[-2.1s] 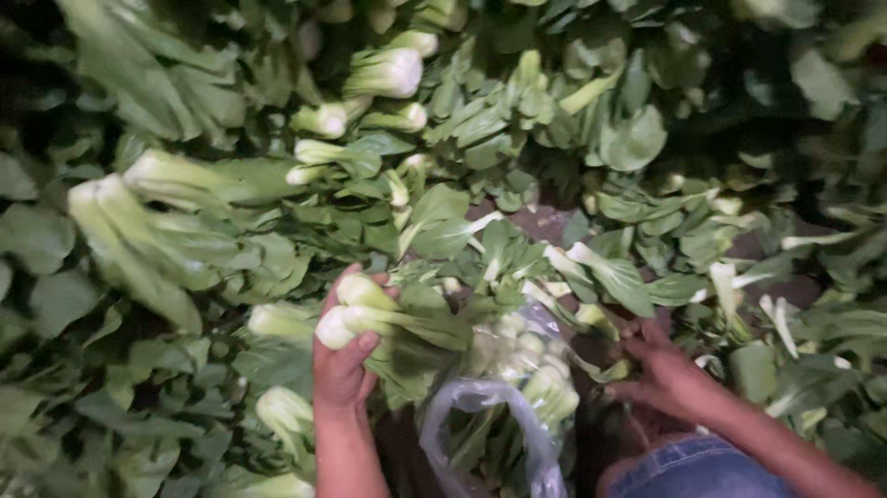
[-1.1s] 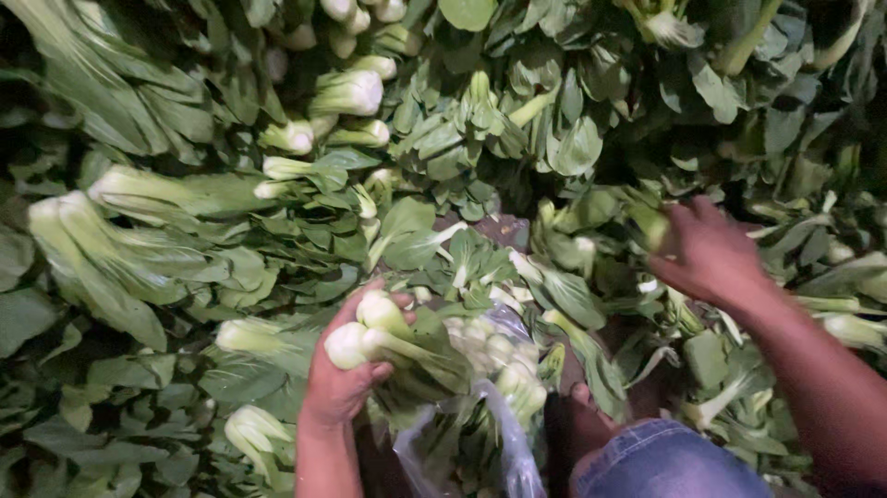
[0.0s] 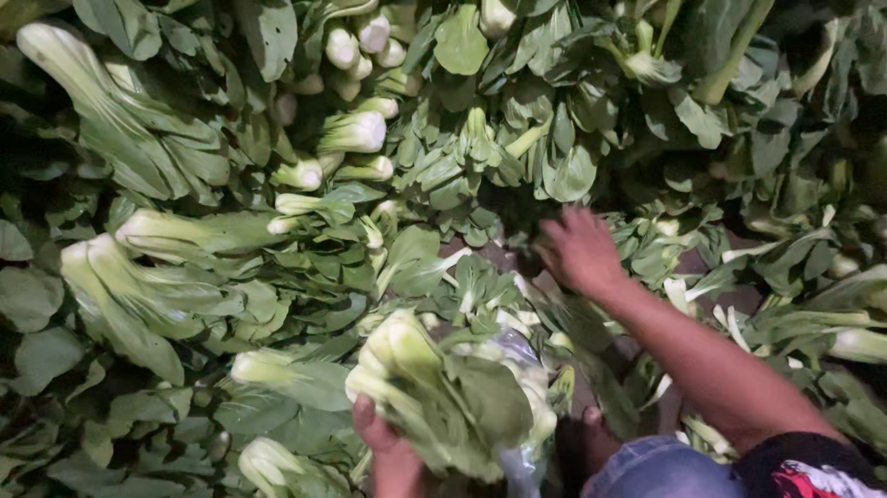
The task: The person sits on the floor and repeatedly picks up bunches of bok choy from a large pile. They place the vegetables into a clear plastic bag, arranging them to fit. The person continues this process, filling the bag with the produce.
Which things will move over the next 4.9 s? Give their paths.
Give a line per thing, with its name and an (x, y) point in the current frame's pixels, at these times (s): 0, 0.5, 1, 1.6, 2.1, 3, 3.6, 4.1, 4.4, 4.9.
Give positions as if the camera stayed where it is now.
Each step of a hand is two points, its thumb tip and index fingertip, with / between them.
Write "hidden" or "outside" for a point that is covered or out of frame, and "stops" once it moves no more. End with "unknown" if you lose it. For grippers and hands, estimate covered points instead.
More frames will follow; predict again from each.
bunch of bok choy: (430, 387) (415, 336) (405, 339) (429, 387) (406, 345) (403, 366) (406, 370) (387, 347) (382, 371) (389, 374)
left hand: (362, 401)/(393, 352) (387, 365)/(366, 318) (403, 377)/(397, 336) (377, 383)/(399, 344) (374, 358)/(368, 305) (391, 390)/(408, 356) (399, 363)/(418, 332) (382, 358)/(400, 325) (384, 371)/(403, 339) (370, 370)/(388, 339)
right hand: (534, 256)/(545, 227) (582, 304)/(574, 280) (428, 344)/(425, 319) (568, 276)/(586, 255) (434, 347)/(435, 265) (417, 217)/(429, 228) (478, 260)/(460, 210) (404, 344)/(404, 277) (408, 254)/(413, 232) (512, 301)/(481, 262)

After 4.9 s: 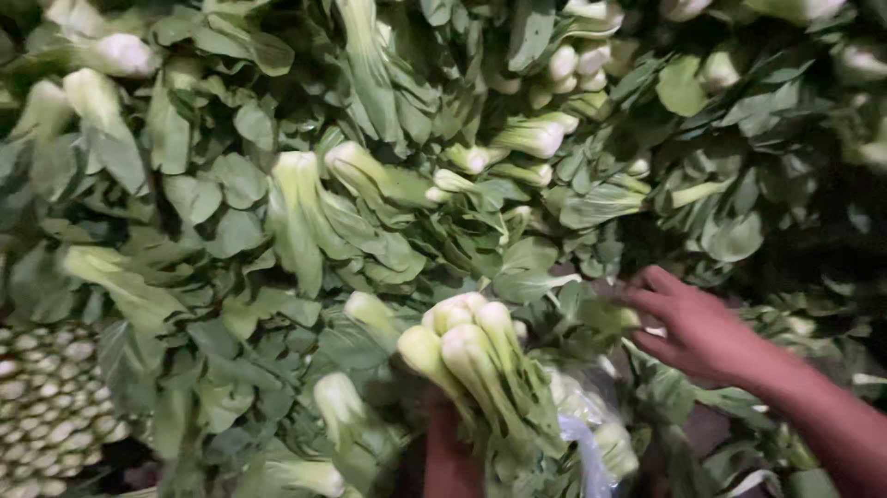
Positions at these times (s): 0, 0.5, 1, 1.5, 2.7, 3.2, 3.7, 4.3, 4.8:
bunch of bok choy: (478, 367) (494, 350) (480, 348) (457, 352) (471, 326) (430, 355) (454, 349) (504, 343) (516, 345)
large white-based bok choy: (534, 138) (534, 138) (534, 138) (534, 138) (534, 138) (535, 133) (680, 258) (579, 309) (573, 306)
left hand: (466, 355)/(485, 335) (473, 336)/(489, 314) (475, 363)/(491, 332) (477, 354)/(487, 322) (493, 355)/(484, 320) (474, 354)/(478, 321) (469, 366)/(468, 328) (496, 373)/(469, 325) (509, 381)/(493, 328)
right hand: (635, 341)/(612, 294) (538, 337)/(539, 292) (509, 317)/(500, 279) (625, 225)/(616, 193) (496, 317)/(526, 247) (525, 163)/(534, 110) (668, 269)/(702, 187) (555, 347)/(600, 232) (578, 342)/(573, 261)

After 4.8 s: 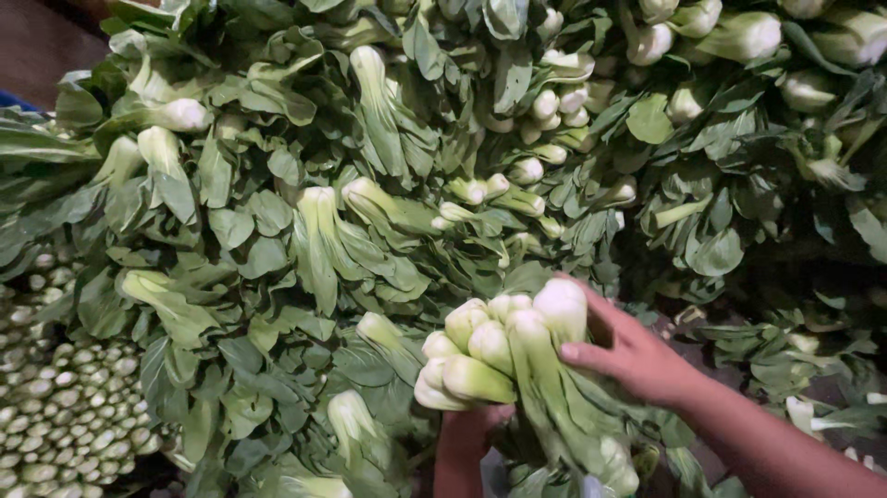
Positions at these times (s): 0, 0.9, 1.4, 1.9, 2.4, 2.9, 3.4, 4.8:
bunch of bok choy: (513, 360) (519, 333) (544, 326) (595, 379) (566, 466) outside outside (511, 497)
clear plastic bag: (589, 477) (589, 477) (589, 477) (589, 477) outside outside outside (530, 496)
large white-based bok choy: (563, 321) (565, 295) (616, 303) (689, 360) (578, 430) hidden hidden hidden
left hand: (508, 396)/(493, 346) (519, 377)/(507, 327) (540, 380)/(550, 330) (591, 481)/(574, 403) outside outside (455, 486)/(458, 480) (439, 472)/(440, 458)
right hand: (566, 353)/(563, 280) (547, 317)/(560, 275) (533, 423)/(555, 301) (621, 493)/(584, 386) outside/(565, 454) outside/(533, 472) outside/(513, 461) (500, 497)/(477, 451)

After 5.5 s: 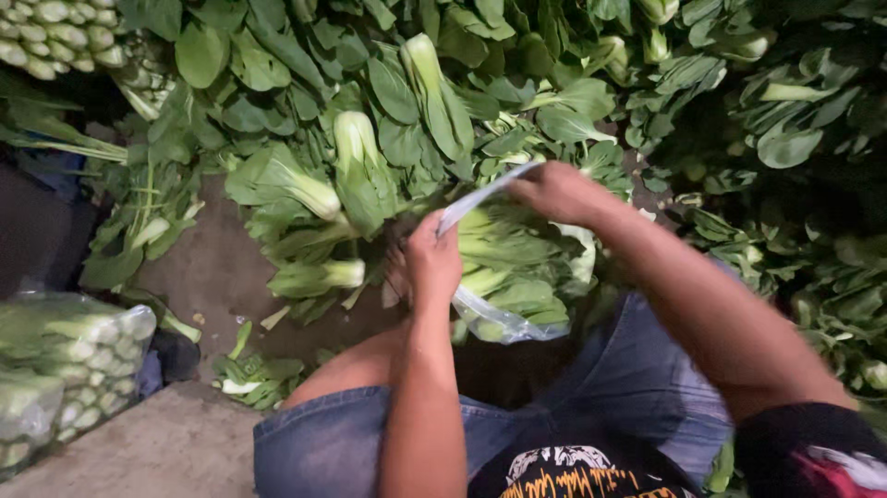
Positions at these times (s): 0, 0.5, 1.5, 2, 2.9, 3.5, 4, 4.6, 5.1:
bunch of bok choy: (506, 263) (503, 257) hidden hidden hidden hidden (522, 251) hidden hidden
clear plastic bag: (516, 256) (522, 263) (498, 267) (510, 260) (504, 247) (502, 233) (544, 244) (535, 251) (532, 243)
left hand: (453, 216)/(453, 210) (455, 219)/(455, 211) (466, 216)/(450, 211) (506, 324)/(514, 315) (553, 309)/(544, 294) (497, 231)/(505, 235) (470, 238)/(480, 237) (478, 248)/(439, 240) (439, 209)/(443, 201)
right hand: (506, 193)/(512, 197) (487, 258)/(481, 226) (487, 261)/(464, 233) (532, 326)/(498, 309) (521, 301)/(497, 276) (514, 265)/(495, 243) (634, 234)/(632, 223) (485, 233)/(484, 198) (482, 227)/(493, 211)

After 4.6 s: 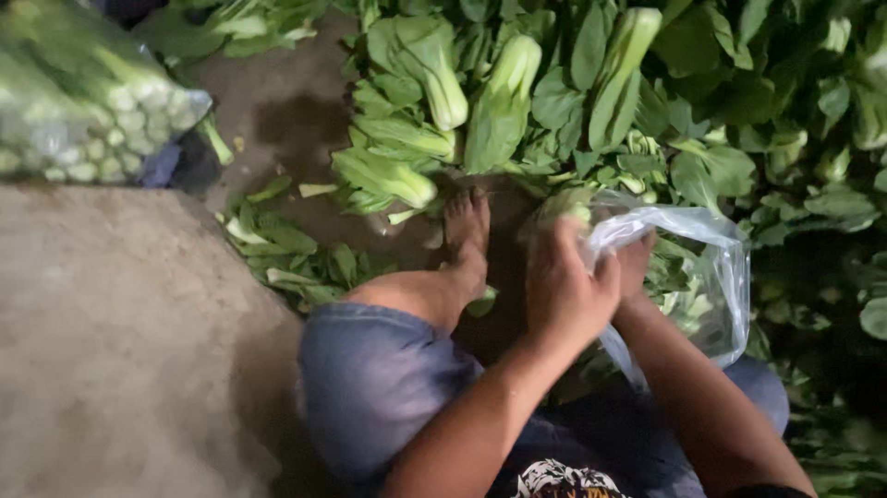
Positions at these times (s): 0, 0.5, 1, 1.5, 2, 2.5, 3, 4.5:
bunch of bok choy: hidden hidden hidden hidden hidden (607, 255) (613, 250) (592, 286)
clear plastic bag: (651, 284) (633, 277) (634, 280) (640, 277) (631, 263) (613, 281) (604, 278) (593, 283)
left hand: (611, 250)/(578, 219) (573, 190)/(576, 185) (600, 211)/(547, 174) (577, 315)/(580, 306) (614, 304)/(603, 289) (542, 273)/(543, 266) (580, 193)/(579, 183) (559, 202)/(554, 192)
right hand: (575, 237)/(592, 205) (573, 230)/(588, 221) (570, 223)/(579, 210) (586, 336)/(577, 316) (586, 318)/(584, 299) (551, 316)/(555, 298) (553, 276)/(555, 228) (548, 231)/(550, 201)

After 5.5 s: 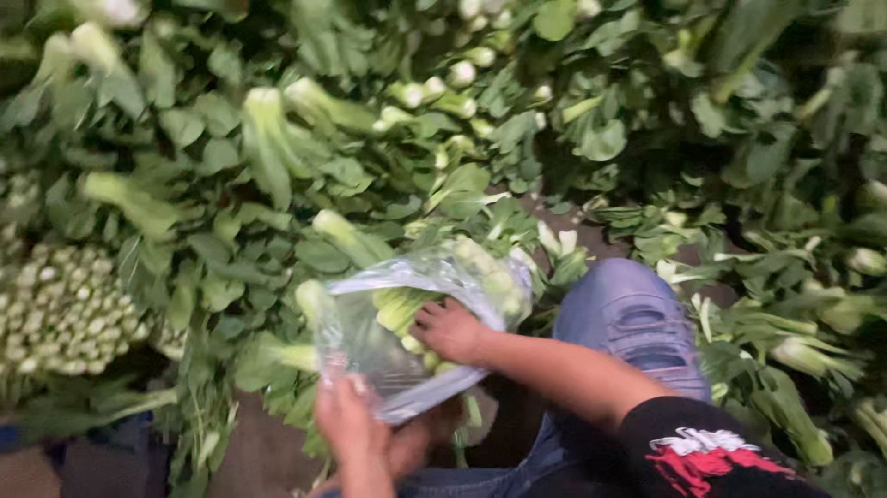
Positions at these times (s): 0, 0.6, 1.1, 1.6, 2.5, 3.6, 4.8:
clear plastic bag: (419, 325) (407, 334) (415, 338) (410, 311) (531, 326) (483, 322) (492, 258)
small bok choy: (398, 116) (398, 116) (398, 116) (398, 116) (398, 116) (398, 116) (418, 176)
left hand: (340, 372)/(344, 362) (326, 378)/(322, 373) (333, 376)/(330, 376) (329, 345)/(340, 346) (612, 312)/(621, 312) (412, 340)/(419, 331) (436, 205)/(414, 161)
right hand: (431, 345)/(415, 330) (463, 369)/(445, 338) (445, 266)/(443, 229) (455, 242)/(457, 236) (480, 385)/(478, 392) (613, 293)/(605, 280) (442, 185)/(417, 157)

